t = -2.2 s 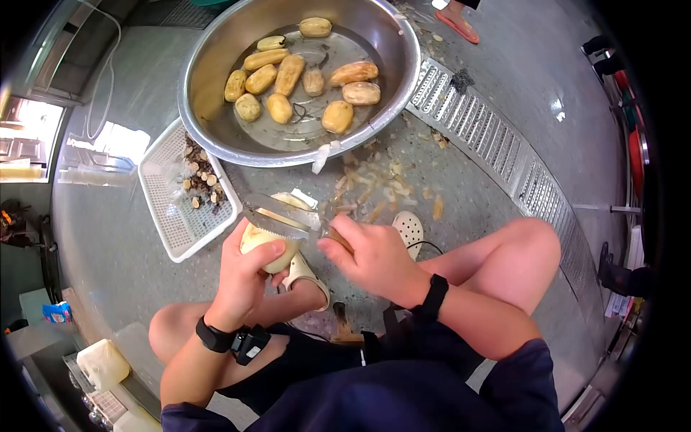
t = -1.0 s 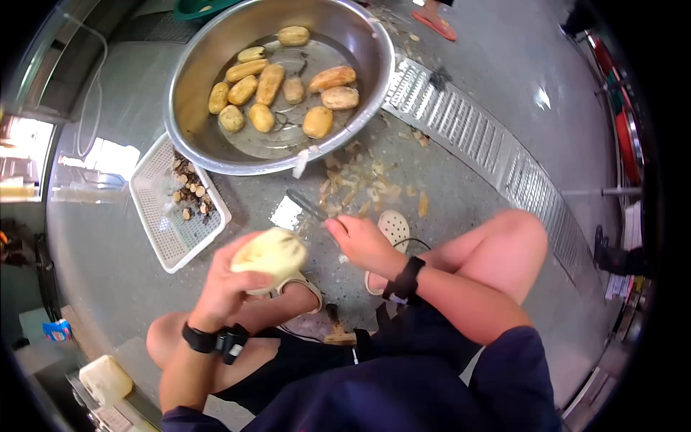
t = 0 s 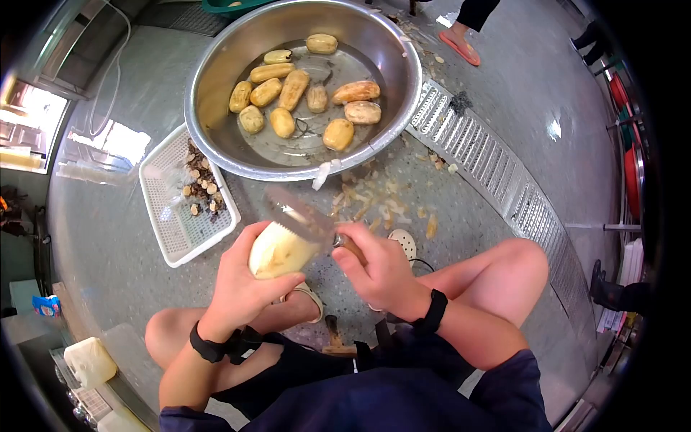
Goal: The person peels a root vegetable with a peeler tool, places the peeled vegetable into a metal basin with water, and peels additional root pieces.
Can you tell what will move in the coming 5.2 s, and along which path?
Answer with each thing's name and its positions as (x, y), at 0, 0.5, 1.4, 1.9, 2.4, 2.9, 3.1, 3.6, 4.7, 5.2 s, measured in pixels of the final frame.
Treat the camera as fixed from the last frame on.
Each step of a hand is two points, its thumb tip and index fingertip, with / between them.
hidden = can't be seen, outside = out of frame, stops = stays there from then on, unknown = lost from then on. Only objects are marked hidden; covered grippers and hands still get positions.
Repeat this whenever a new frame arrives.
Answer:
metal peeler with wooden handle: (312, 222) (297, 251) (324, 210) (335, 204) (301, 261) (309, 244) (344, 209) (311, 251) (335, 190) (328, 192)
large pale peeled lotus root: (283, 247) (287, 248) (296, 257) (301, 246) (279, 240) (283, 260) (292, 282) (287, 264) (316, 237) (307, 243)
left hand: (301, 276)/(283, 230) (304, 275)/(291, 243) (299, 281)/(282, 226) (331, 290)/(273, 201) (299, 291)/(273, 209) (292, 301)/(284, 227) (296, 328)/(300, 248) (299, 301)/(281, 225) (308, 240)/(320, 221) (331, 269)/(296, 233)
right hand: (332, 254)/(340, 241) (323, 268)/(341, 258) (324, 242)/(319, 227) (323, 247)/(326, 243) (328, 278)/(336, 258) (334, 259)/(345, 250) (357, 227)/(369, 228) (340, 259)/(350, 247) (338, 217)/(323, 228) (340, 228)/(343, 212)

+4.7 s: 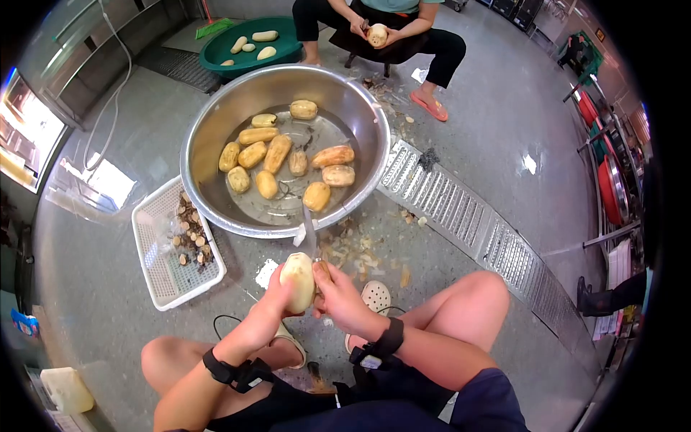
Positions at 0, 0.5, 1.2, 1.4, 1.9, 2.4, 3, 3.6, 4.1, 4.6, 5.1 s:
metal peeler with wooden handle: (312, 244) (307, 246) (293, 264) (291, 264) (293, 271) (290, 294) (305, 282) (320, 272) (286, 292) (300, 277) (303, 281)
large pale peeled lotus root: (297, 282) (290, 288) (290, 293) (289, 293) (272, 286) (276, 301) (279, 304) (272, 298) (269, 296) (268, 303) (270, 305)
left hand: (291, 283)/(301, 270) (310, 308)/(280, 281) (309, 311)/(277, 282) (308, 311)/(276, 284) (293, 305)/(265, 273) (289, 318)/(270, 304) (290, 321)/(276, 300) (280, 315)/(257, 279) (283, 315)/(278, 290) (272, 324)/(277, 289) (279, 331)/(276, 286)
right hand: (315, 265)/(303, 275) (317, 275)/(319, 263) (300, 294)/(307, 276) (300, 295)/(307, 277) (312, 289)/(317, 278) (308, 305)/(317, 302) (318, 294)/(326, 302) (328, 284)/(334, 290) (308, 308)/(315, 295) (316, 290)/(322, 287) (317, 292)/(325, 288)

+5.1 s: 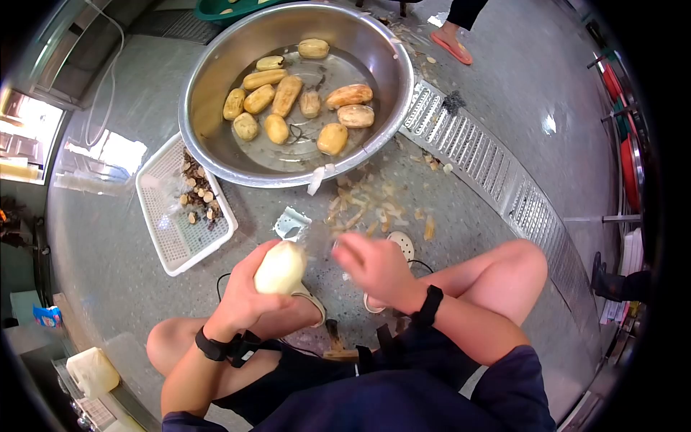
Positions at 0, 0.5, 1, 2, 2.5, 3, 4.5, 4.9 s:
metal peeler with wooden handle: (318, 240) (294, 259) (328, 207) (328, 209) (331, 202) (338, 196) (322, 178) (314, 172)
large pale peeled lotus root: (280, 270) (271, 262) (271, 261) (248, 246) (257, 252) (255, 248) (250, 248) (246, 248)
left hand: (291, 302)/(287, 247) (287, 290)/(277, 238) (285, 287)/(279, 241) (257, 257)/(260, 231) (270, 263)/(268, 237) (270, 261)/(265, 233) (267, 262)/(259, 230) (263, 266)/(256, 231)
right hand: (336, 252)/(345, 246) (322, 277)/(330, 261) (348, 236)/(359, 230) (341, 228)/(348, 231) (346, 226)/(355, 224) (346, 217)/(352, 208) (329, 192)/(340, 192) (322, 178)/(337, 184)

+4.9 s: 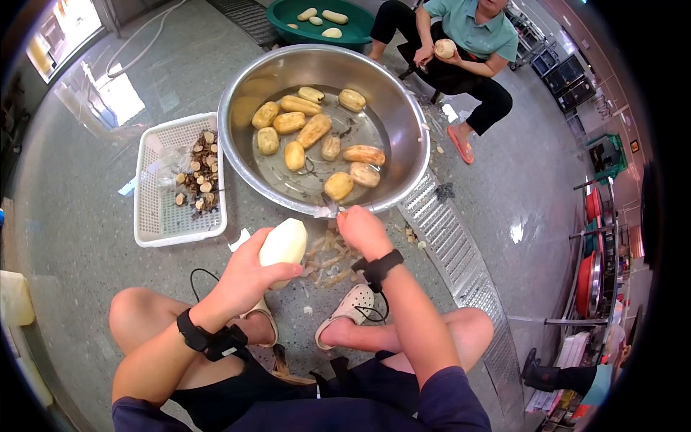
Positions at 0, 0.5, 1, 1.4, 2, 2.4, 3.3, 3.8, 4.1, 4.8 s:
metal peeler with wooden handle: (334, 208) (344, 216) (341, 223) (339, 236) (351, 225) (352, 229) (357, 221) (357, 241) (361, 237) (389, 184)
large pale peeled lotus root: (283, 249) (286, 251) (280, 244) (280, 244) (283, 242) (285, 245) (287, 245) (288, 245) (306, 245) (286, 169)
left hand: (301, 269)/(291, 238) (306, 273)/(294, 238) (300, 266)/(287, 231) (299, 265)/(286, 231) (302, 263)/(289, 231) (305, 266)/(293, 233) (307, 266)/(293, 233) (307, 269)/(294, 232) (314, 276)/(306, 219) (287, 195)/(277, 159)
right hand: (340, 216)/(347, 226) (354, 227)/(361, 235) (346, 231)/(354, 234) (340, 247)/(349, 253) (360, 233)/(366, 240) (363, 242)/(369, 247) (366, 228)/(373, 234) (369, 257)/(376, 261) (378, 257)/(383, 255) (409, 209)/(413, 211)

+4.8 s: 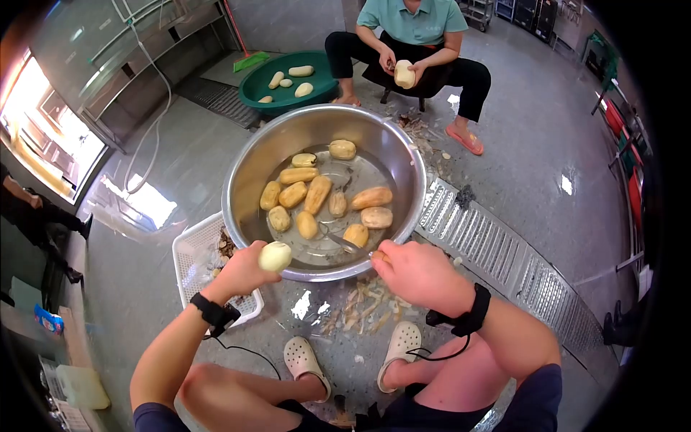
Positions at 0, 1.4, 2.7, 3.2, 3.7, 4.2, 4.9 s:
metal peeler with wooden handle: (352, 247) (355, 257) (360, 253) (365, 248) (374, 241) (389, 239) (368, 226)
large pale peeled lotus root: (274, 257) (283, 269) (289, 236) (292, 194) (297, 180) (291, 87) (310, 84)
left hand: (279, 279)/(267, 249) (284, 271)/(280, 246) (299, 215)/(289, 226) (303, 169)/(297, 182) (298, 151)/(299, 163) (280, 93)/(283, 106) (306, 234)/(300, 233)
right hand: (377, 264)/(388, 261) (372, 261)/(384, 263) (377, 257)/(390, 260) (382, 251)/(393, 255) (387, 243)/(397, 246) (397, 242)/(404, 247) (386, 234)/(398, 238)

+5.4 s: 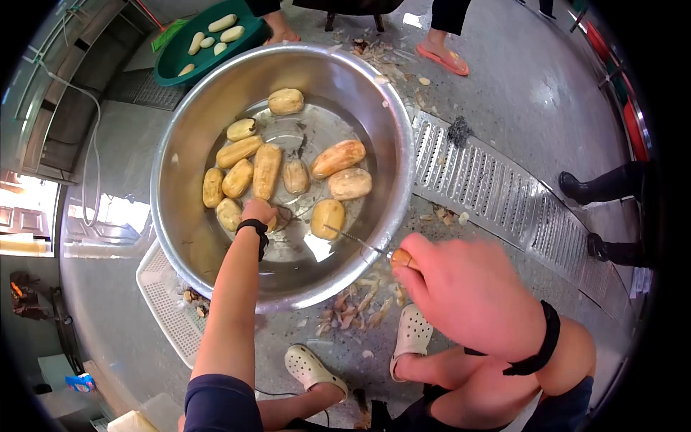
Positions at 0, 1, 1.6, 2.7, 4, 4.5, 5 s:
metal peeler with wooden handle: (369, 246) (377, 242) (314, 277) (259, 410) (252, 415) (253, 429) (256, 417)
yellow oval lotus root: (267, 217) (288, 236) stops
stubby brownish lotus root: (296, 176) (300, 185) (244, 265) (248, 390) (249, 390) (249, 408) (247, 397)
left hand: (277, 214)/(254, 198) (304, 193)/(292, 179) (223, 259)/(253, 231) (209, 377)/(252, 378) (211, 384)/(243, 378) (214, 409)/(244, 397) (216, 400)/(244, 384)
right hand: (406, 273)/(421, 266) (415, 265)/(429, 261) (375, 319)/(383, 293) (299, 428)/(294, 413) (292, 427)/(282, 417) outside/(278, 428) outside/(284, 419)

